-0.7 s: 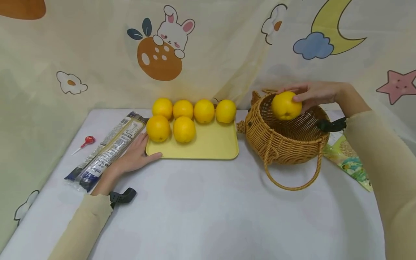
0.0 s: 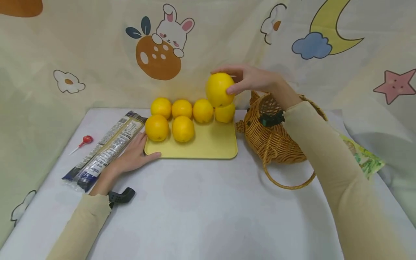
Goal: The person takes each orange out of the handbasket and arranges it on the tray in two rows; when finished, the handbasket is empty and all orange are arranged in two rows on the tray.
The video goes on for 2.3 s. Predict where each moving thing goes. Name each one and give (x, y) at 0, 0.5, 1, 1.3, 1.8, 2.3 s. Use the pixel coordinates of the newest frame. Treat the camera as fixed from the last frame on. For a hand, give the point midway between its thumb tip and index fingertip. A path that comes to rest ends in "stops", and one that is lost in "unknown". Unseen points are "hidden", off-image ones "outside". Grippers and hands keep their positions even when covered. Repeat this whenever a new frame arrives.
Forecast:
orange: (220, 90) (196, 93) (187, 120) (192, 118) (196, 114) (200, 121)
right hand: (221, 82) (196, 87) (187, 111) (194, 109) (201, 104) (200, 112)

